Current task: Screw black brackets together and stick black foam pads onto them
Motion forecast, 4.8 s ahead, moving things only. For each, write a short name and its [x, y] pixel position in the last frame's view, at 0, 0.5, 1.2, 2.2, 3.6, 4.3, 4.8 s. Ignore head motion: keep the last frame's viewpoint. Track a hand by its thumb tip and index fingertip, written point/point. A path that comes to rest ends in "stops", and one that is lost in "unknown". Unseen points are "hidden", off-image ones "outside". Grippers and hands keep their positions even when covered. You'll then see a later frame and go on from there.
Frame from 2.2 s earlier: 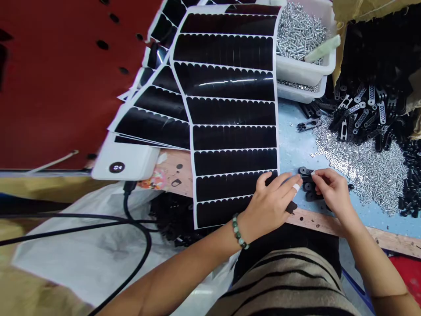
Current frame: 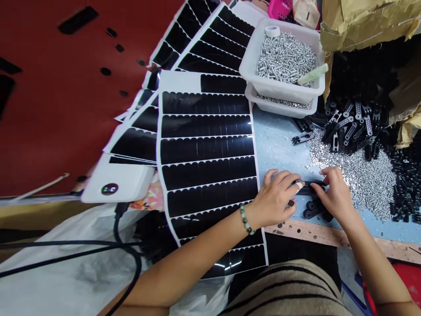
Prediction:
sheet of black foam pads: [210, 165] [210, 165] [213, 176] [184, 140] [203, 100] stops
black bracket with foam pad: [312, 185] [302, 186] [302, 186] [302, 186] hidden hidden hidden
bunch of padded black brackets: [316, 209] [316, 209] [316, 209] [316, 209] [308, 194] hidden hidden
black bracket: [303, 139] [303, 139] [303, 139] [303, 139] [303, 139] [305, 143] [333, 162]
left hand: [293, 199]/[304, 187] [290, 188]/[281, 150] [198, 136]/[132, 104] [81, 20]/[88, 10] [310, 204]/[315, 178] [230, 274]/[238, 242] [311, 161]/[303, 138]
right hand: [312, 185]/[318, 178] [308, 157]/[307, 160] [306, 112]/[324, 101] [335, 172]/[338, 162] [312, 201]/[307, 184] [314, 148]/[310, 137] [333, 167]/[329, 157]

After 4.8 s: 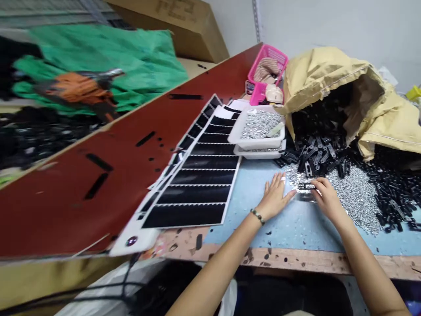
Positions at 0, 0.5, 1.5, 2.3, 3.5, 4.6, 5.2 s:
black bracket: [305, 186] [307, 192] [304, 211] [299, 203] [303, 209] stops
black bracket: hidden hidden hidden hidden [323, 184] [320, 174] [310, 197]
left hand: [293, 190]/[284, 174] [311, 197]/[309, 193] [310, 216]/[304, 215] [296, 205]/[298, 203] [317, 194]/[318, 188] [322, 189]/[320, 185] [313, 208]/[308, 208]
right hand: [310, 191]/[305, 183] [370, 170]/[372, 169] [313, 213]/[309, 214] [307, 211]/[307, 205] [328, 186]/[326, 183] [324, 187]/[323, 186] [317, 208]/[315, 206]

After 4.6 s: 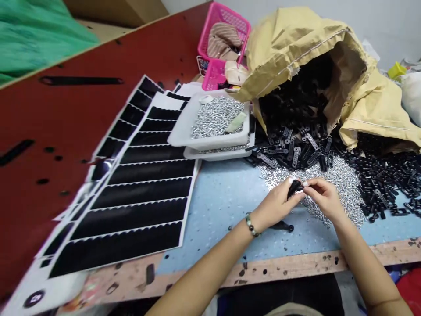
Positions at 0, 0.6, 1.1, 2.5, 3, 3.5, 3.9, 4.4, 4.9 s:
black bracket: [295, 187] [286, 211] [289, 215] [276, 225] stops
black bracket: hidden hidden hidden [297, 152] [311, 157] [289, 168] [292, 183] [293, 208] [292, 211]
left hand: [303, 193]/[302, 186] [295, 213]/[289, 212] [292, 214]/[297, 213] [292, 153]/[301, 152] [312, 162]/[314, 159] [295, 169]/[295, 167] [299, 189]/[297, 187] [296, 209]/[297, 211] [293, 210]/[298, 211]
right hand: [306, 190]/[304, 188] [299, 213]/[298, 210] [303, 217]/[300, 213] [346, 162]/[347, 160] [348, 155]/[345, 163] [309, 172]/[307, 167] [301, 184]/[299, 182] [305, 215]/[305, 217] [301, 216]/[302, 218]

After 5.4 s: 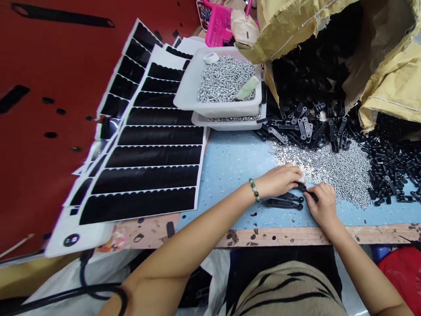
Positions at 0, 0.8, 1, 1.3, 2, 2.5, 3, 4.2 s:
black bracket: [301, 186] [297, 187] [289, 191] [286, 199] stops
black bracket: hidden hidden hidden hidden [313, 152] [314, 155] [315, 173] [290, 191]
left hand: [299, 185]/[303, 187] [294, 185]/[299, 187] [287, 188]/[294, 190] [290, 182]/[295, 180] [317, 156]/[316, 157] [319, 161]/[316, 157] [317, 177]/[311, 178] [290, 189]/[292, 189]
right hand: [307, 192]/[308, 194] [303, 194]/[303, 195] [316, 174]/[312, 169] [324, 147]/[318, 144] [346, 143]/[343, 141] [326, 155]/[324, 153] [323, 175]/[322, 173] [314, 175]/[312, 169]

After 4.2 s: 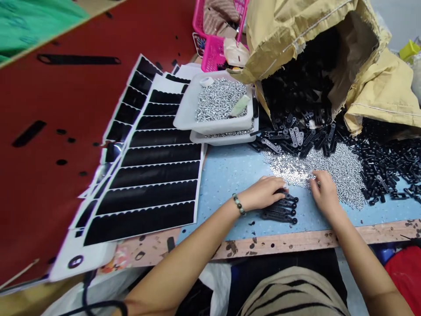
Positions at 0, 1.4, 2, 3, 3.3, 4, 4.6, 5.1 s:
black bracket: hidden [307, 161] [301, 171] [276, 172] [290, 181] [295, 190] [296, 188] [291, 191]
left hand: [285, 195]/[288, 196] [294, 173]/[301, 160] [306, 174]/[305, 175] [277, 176]/[272, 179] [290, 184]/[291, 184] [295, 189]/[296, 190] [295, 188]/[295, 191] [291, 190]/[291, 193]
right hand: [308, 180]/[306, 174] [311, 166]/[310, 157] [344, 149]/[340, 142] [295, 187]/[295, 189] [304, 191]/[305, 185] [304, 197]/[301, 192] [301, 193]/[301, 191] [298, 195]/[296, 192]

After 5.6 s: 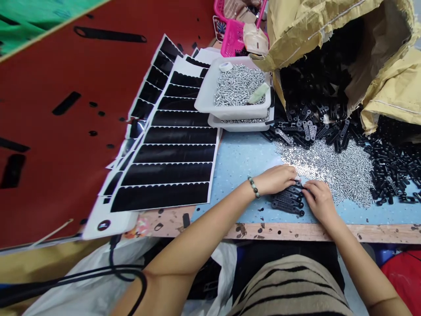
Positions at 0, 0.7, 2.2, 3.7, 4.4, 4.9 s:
black bracket: [295, 185] [285, 177] hidden [291, 185] stops
left hand: [297, 183]/[299, 185] [348, 169]/[349, 165] [295, 188]/[286, 199] [288, 179]/[290, 176] [292, 206]/[294, 208] [292, 203]/[294, 207]
right hand: [305, 192]/[304, 188] [354, 171]/[353, 171] [298, 185]/[296, 187] [298, 197]/[294, 198] [308, 192]/[308, 190] [345, 166]/[341, 166]

